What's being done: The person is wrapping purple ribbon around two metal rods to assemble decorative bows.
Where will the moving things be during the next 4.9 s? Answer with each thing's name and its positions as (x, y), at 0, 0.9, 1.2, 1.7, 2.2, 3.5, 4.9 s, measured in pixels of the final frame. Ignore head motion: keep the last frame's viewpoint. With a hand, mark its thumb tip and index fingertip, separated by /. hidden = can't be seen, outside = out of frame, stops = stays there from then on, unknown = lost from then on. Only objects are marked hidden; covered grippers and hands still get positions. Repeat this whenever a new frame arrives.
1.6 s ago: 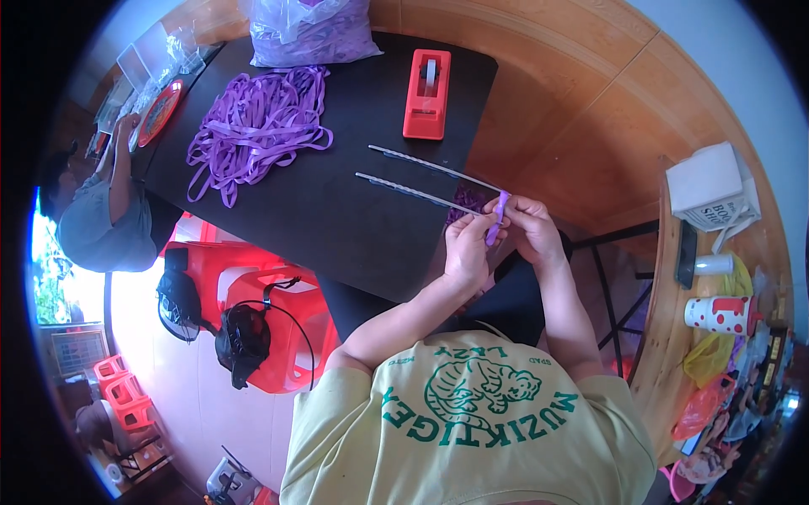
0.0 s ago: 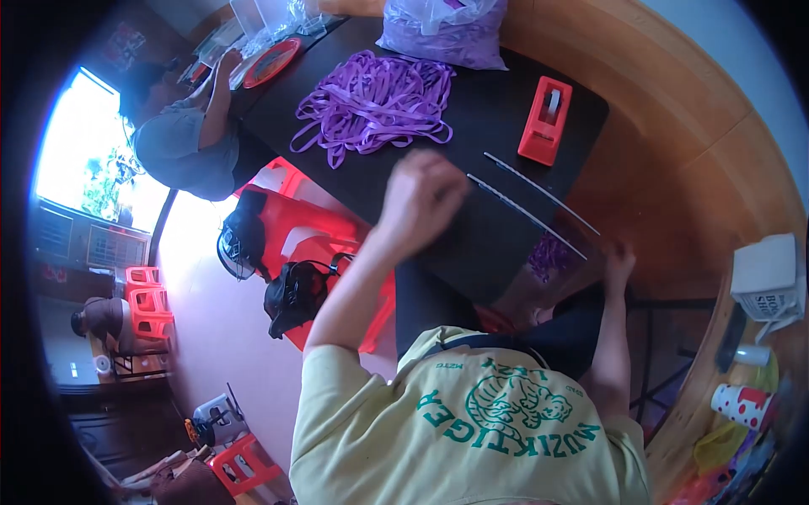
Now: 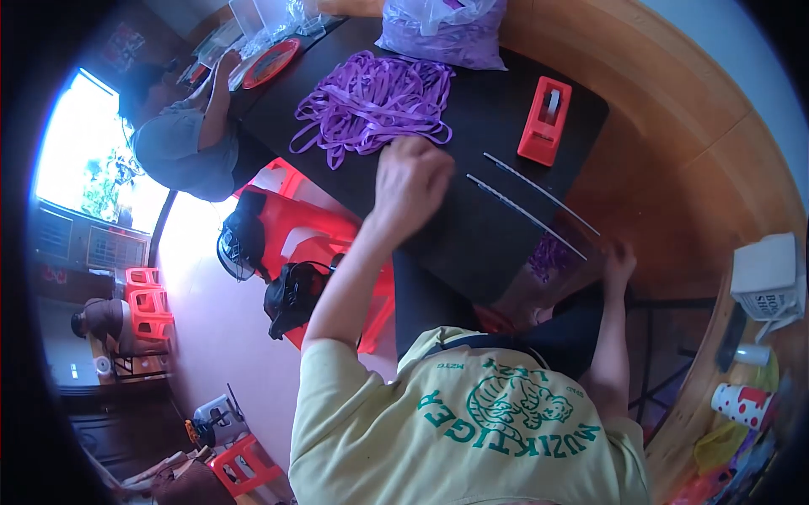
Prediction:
purple ribbon strip: hidden (512, 267) (563, 293) (594, 281) (588, 247) (579, 247) (577, 253)
left hand: (459, 185)/(459, 177) (508, 266)/(509, 273) (539, 312)/(554, 299) (587, 279)/(596, 282) (578, 257)/(586, 254) (576, 256)/(577, 250) (573, 259)/(577, 261)
right hand: (613, 245)/(614, 239) (514, 290)/(528, 242) (599, 296)/(604, 278) (612, 273)/(610, 271) (607, 233)/(605, 232) (572, 267)/(572, 260) (555, 291)/(559, 287)

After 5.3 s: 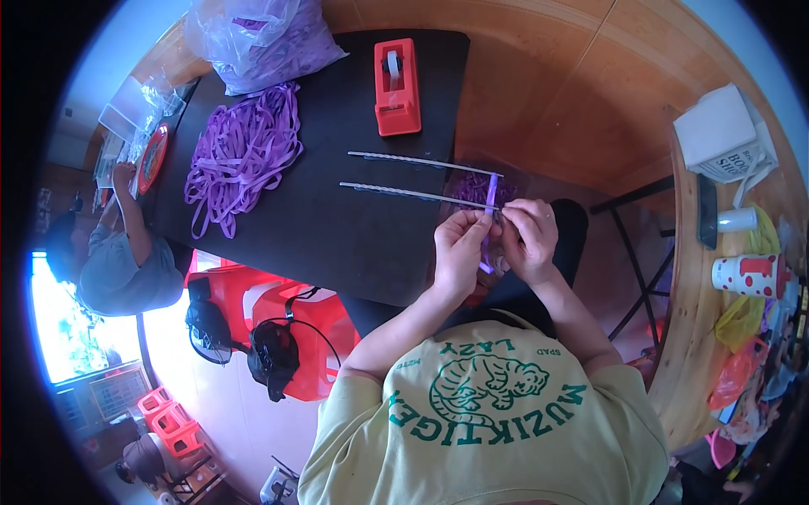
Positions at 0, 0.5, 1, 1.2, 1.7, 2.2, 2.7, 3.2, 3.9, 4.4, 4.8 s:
purple ribbon strip: (489, 207) (490, 205) (488, 206) (489, 205) (494, 166) (495, 170) (499, 164) (511, 135) (510, 126) stops
left hand: (486, 217)/(494, 221) (483, 227)/(492, 231) (480, 230)/(491, 240) (480, 230)/(489, 241) (496, 113)/(509, 125) (493, 241)/(496, 225) (501, 178)/(503, 178) (506, 177)/(503, 178) (506, 160)/(504, 163) stops
right hand: (509, 220)/(510, 212) (496, 234)/(492, 215) (491, 237)/(488, 217) (492, 240)/(488, 218) (491, 198)/(495, 201) (498, 157)/(492, 165) (508, 150)/(497, 157) (521, 79)/(518, 84) (529, 29)/(523, 26) (533, 32)/(517, 23) (548, 46)/(528, 34)

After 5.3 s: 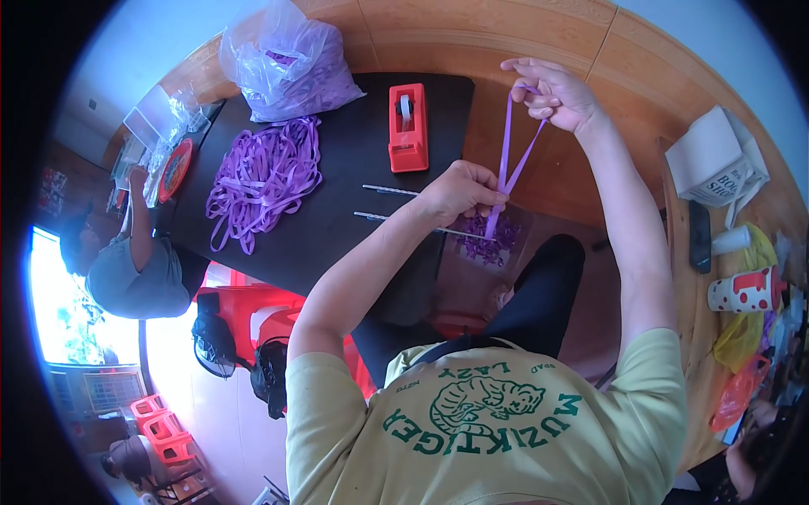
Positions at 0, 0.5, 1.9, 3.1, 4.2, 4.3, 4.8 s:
purple ribbon strip: (503, 170) (502, 173) (487, 225) (488, 242) stops
left hand: (504, 197)/(501, 199) (503, 190)/(498, 191) (501, 285)/(504, 277) (490, 246)/(493, 244) (485, 252)/(490, 253) stops
right hand: (521, 66)/(504, 67) (522, 76)/(515, 73) (495, 214)/(491, 211) (481, 279)/(480, 285) (479, 316)/(479, 314) (485, 309)/(487, 305) (510, 280)/(502, 261)

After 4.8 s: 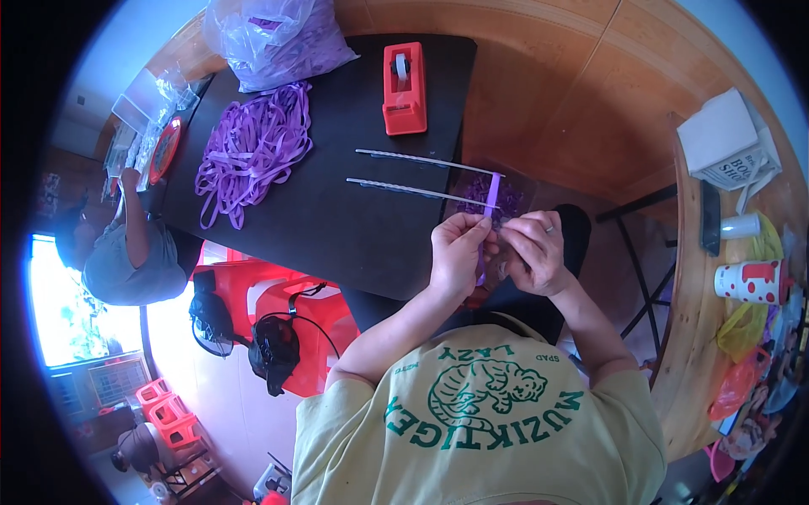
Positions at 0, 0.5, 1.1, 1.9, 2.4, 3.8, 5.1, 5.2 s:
purple ribbon strip: (490, 206) (491, 201) (502, 160) (494, 174) (496, 165) (496, 177) stops
left hand: (485, 219)/(488, 222) (487, 221)/(491, 226) (477, 173)/(486, 159) (480, 201)/(484, 189) (485, 181)/(492, 183) (491, 176)/(495, 178) (490, 166)/(485, 164) (491, 166)/(486, 165)
right hand: (515, 251)/(507, 231) (506, 227)/(498, 208) (490, 172)/(492, 180) (491, 148)/(492, 159) (490, 141)/(490, 147) (509, 120)/(506, 119) (494, 146)/(496, 132) (494, 146)/(496, 132)

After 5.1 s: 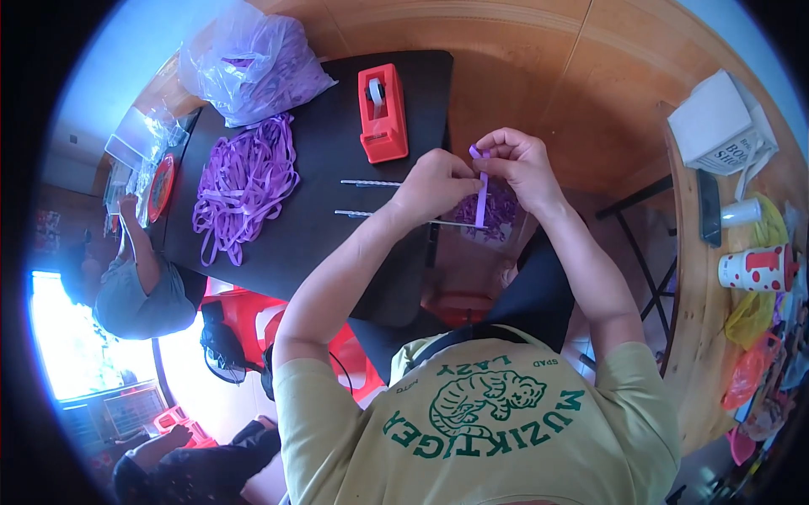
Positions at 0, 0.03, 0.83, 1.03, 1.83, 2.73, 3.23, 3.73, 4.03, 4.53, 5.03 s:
purple ribbon strip: (482, 194) (481, 194) (481, 192) (482, 192) (480, 211) stops
left hand: (476, 184)/(471, 182) (478, 184)/(473, 183) (489, 167)/(482, 169) (489, 167)/(484, 169) (482, 274)/(482, 260) (476, 221)/(479, 206) (470, 223)/(474, 208) (471, 227)/(477, 211) stops
right hand: (479, 163)/(479, 148) (479, 163)/(479, 148) (497, 185)/(483, 176) (497, 187)/(482, 178) (485, 209)/(481, 207) (481, 240)/(482, 230) (483, 241)/(482, 238) (487, 250)/(485, 238) (491, 250)/(486, 239) (490, 253)/(486, 242) (492, 238)/(490, 233)

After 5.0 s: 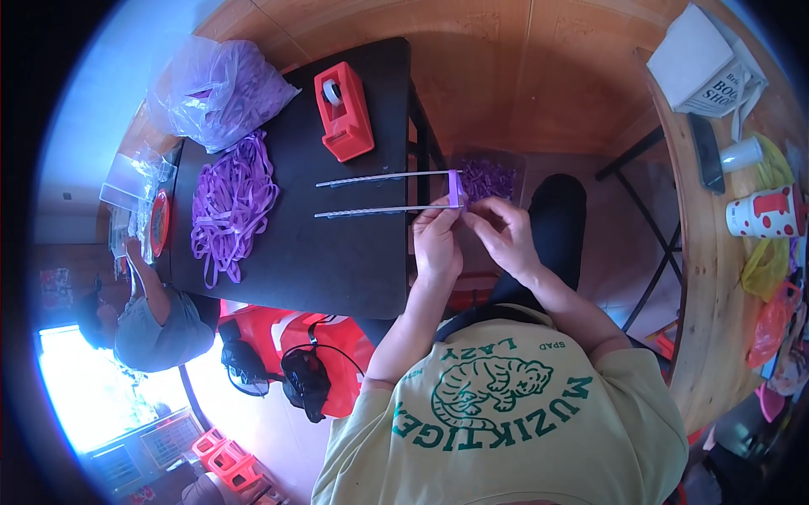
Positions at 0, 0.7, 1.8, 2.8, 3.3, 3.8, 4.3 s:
piece of clear tape: hidden hidden hidden hidden hidden (349, 144) (392, 149)
left hand: (452, 207)/(456, 196) (454, 215)/(454, 211) (459, 212)/(463, 209) (462, 211)/(467, 215) (457, 211)/(465, 215) (432, 205)/(444, 196) (446, 211)/(440, 215)
right hand: (475, 216)/(474, 212) (468, 226)/(464, 221) (468, 170)/(461, 167) (397, 129)/(394, 128) (340, 119)/(345, 124) (351, 151)/(354, 155) (391, 143)/(391, 140)

